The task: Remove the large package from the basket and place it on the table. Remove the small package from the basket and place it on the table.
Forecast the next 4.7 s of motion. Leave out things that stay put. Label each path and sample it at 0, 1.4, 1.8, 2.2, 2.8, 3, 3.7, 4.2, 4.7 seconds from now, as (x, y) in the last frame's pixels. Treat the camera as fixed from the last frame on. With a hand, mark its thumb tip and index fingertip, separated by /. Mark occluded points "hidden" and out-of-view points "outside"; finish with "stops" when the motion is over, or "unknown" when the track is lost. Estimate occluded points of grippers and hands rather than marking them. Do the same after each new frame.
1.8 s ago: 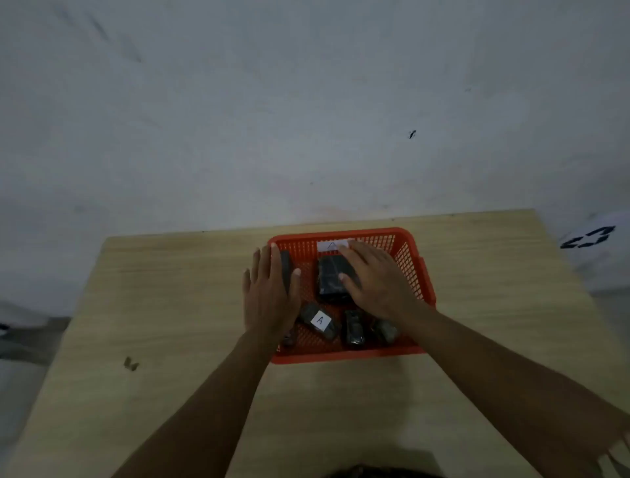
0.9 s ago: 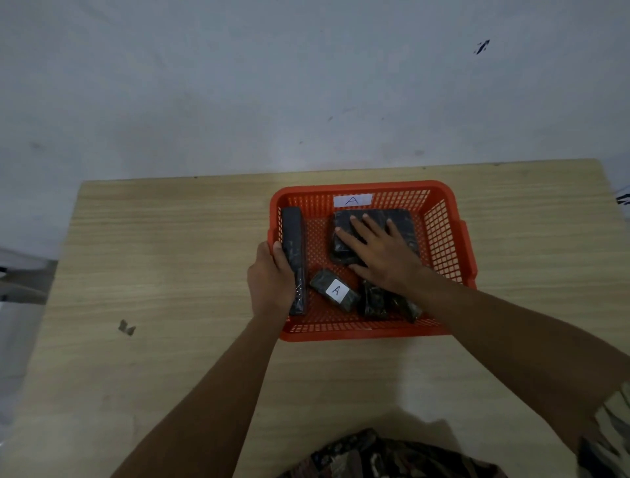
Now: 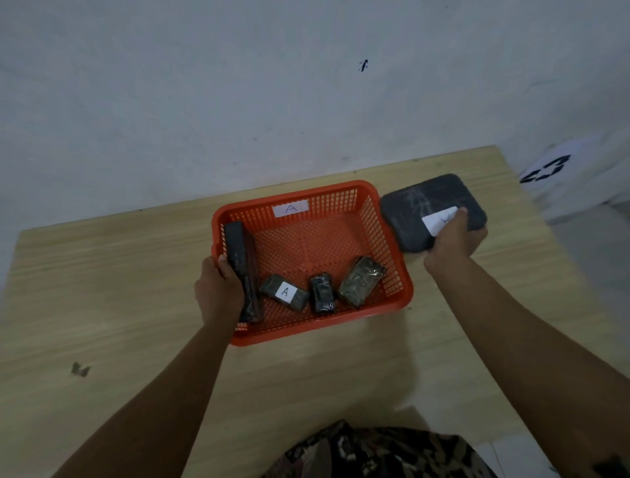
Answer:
large black package with rounded corners: (432, 212) (412, 223) stops
long flat black package: (242, 271) (239, 256) (248, 266) (261, 252) (346, 376) (341, 384) (326, 375) stops
small olive wrapped package: (361, 281) (361, 281) (361, 281) (361, 281) (361, 281) (361, 281) (361, 281) (351, 299) (356, 290)
left hand: (219, 256)/(222, 269) (267, 273)/(247, 245) (251, 270)/(241, 258) (263, 268)/(247, 237) (348, 400)/(354, 376) (347, 409)/(354, 382) (323, 403)/(334, 367) (318, 354)/(312, 324) (313, 341)/(304, 328)
right hand: (458, 206)/(470, 214) (382, 229)/(386, 230) (390, 235)/(385, 246) (391, 236)/(384, 247) (391, 236)/(385, 242) (392, 239)/(385, 245) (395, 246)/(390, 253) (358, 308)/(334, 282) (354, 306)/(351, 275)

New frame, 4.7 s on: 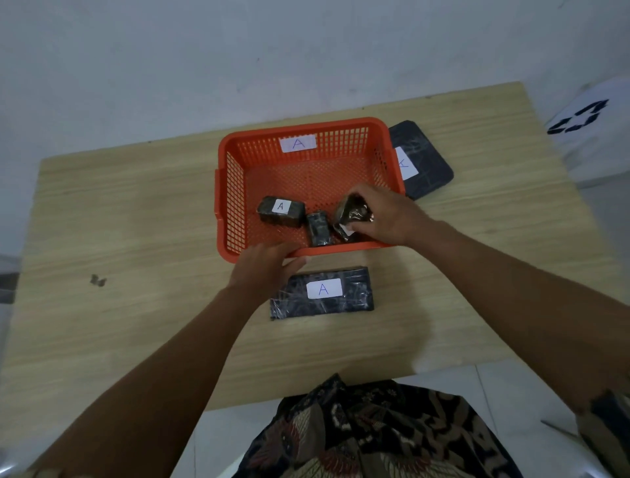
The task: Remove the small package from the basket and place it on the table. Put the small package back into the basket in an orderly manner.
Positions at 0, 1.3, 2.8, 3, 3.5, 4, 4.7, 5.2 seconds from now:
small dark package with a small square A label: (282, 211) (282, 211) (282, 211) (282, 211) (282, 211) (282, 211) (299, 171) (307, 163)
small olive wrapped package: (352, 215) (407, 266) (370, 252) stops
small olive wrapped package: hidden (356, 221) (354, 217) (327, 194) (266, 172) stops
left hand: (307, 257)/(300, 249) (306, 256)/(296, 250) (223, 187)/(220, 177) stops
right hand: (350, 230)/(348, 199) (391, 286)/(395, 256) (345, 216)/(347, 204) (317, 190)/(317, 181) (268, 165)/(267, 159) (265, 180)/(262, 160) (304, 185)/(299, 156) (314, 172)/(312, 150)

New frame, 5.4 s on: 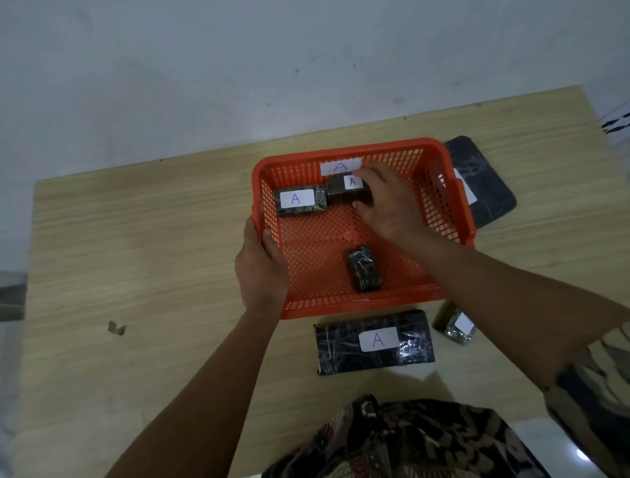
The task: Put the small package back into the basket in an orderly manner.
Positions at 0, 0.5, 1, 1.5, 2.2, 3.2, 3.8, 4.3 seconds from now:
small black wrapped package: (363, 268) (367, 273) (324, 230) (306, 232) (297, 226) stops
small olive wrapped package: (458, 322) (458, 322) (458, 322) (458, 322) (458, 322) (465, 318) (498, 326) (400, 259)
left hand: (264, 230)/(257, 218) (264, 230)/(256, 217) (264, 229)/(259, 218) (264, 229)/(258, 216) (281, 226)/(251, 201) (357, 309)/(332, 306) (352, 309)/(335, 314) (338, 306)/(317, 306)
right hand: (356, 205)/(356, 173) (346, 267)/(355, 245) (339, 250)/(341, 227) (322, 247)/(317, 227) (342, 231)/(346, 215) (443, 314)/(458, 315) (485, 316)/(510, 310) (397, 246)/(415, 234)

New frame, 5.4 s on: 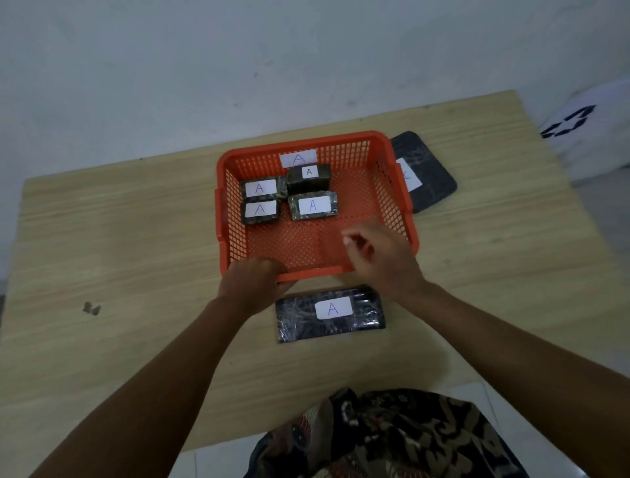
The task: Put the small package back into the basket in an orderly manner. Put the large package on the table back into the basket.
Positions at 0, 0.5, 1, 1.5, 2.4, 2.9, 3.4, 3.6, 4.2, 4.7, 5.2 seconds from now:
large black package with rounded corners: (422, 172) (422, 172) (422, 172) (422, 172) (422, 172) (422, 172) (413, 166) (408, 172) (417, 167) (429, 107) (319, 208)
long flat black package: (330, 313) (327, 315) (370, 313) (349, 275) (354, 199) (359, 205) (364, 200) stops
left hand: (298, 274)/(283, 277) (297, 276)/(276, 280) (296, 277)/(277, 281) (298, 276)/(284, 272) (298, 274)/(281, 278) (303, 280)/(285, 281) (391, 265)/(388, 248) (384, 262)/(382, 249) (382, 262)/(371, 258) (349, 248)/(331, 236) (252, 241)/(225, 203)
right hand: (348, 238)/(346, 234) (352, 328)/(352, 284) (383, 325)/(385, 310) (367, 285)/(365, 285) (361, 212)/(380, 185) (349, 209)/(367, 183) (417, 170)/(429, 155) (413, 185)/(445, 160) (417, 179)/(445, 164) (433, 138)/(461, 117) (317, 225)/(369, 168)

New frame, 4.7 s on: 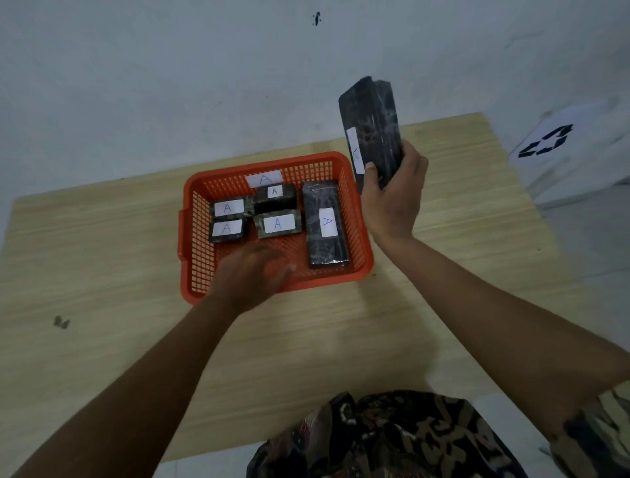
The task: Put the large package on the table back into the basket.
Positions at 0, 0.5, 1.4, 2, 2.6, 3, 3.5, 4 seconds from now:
large black package with rounded corners: (371, 133) (265, 229) (254, 236) (246, 262) (243, 263) stops
small olive wrapped package: (278, 224) (278, 224) (278, 224) (278, 224) (278, 224) (273, 221) (266, 218) (279, 219)
left hand: (295, 268)/(284, 256) (207, 260)/(182, 223) (188, 254)/(167, 227) (186, 251)/(188, 256) stops
right hand: (371, 163)/(400, 143) (265, 245)/(313, 191) (271, 219)/(296, 213) (258, 255)/(286, 249) (268, 237)/(285, 229) (267, 221)/(272, 214) (239, 212)/(249, 209) (231, 214)/(234, 219)

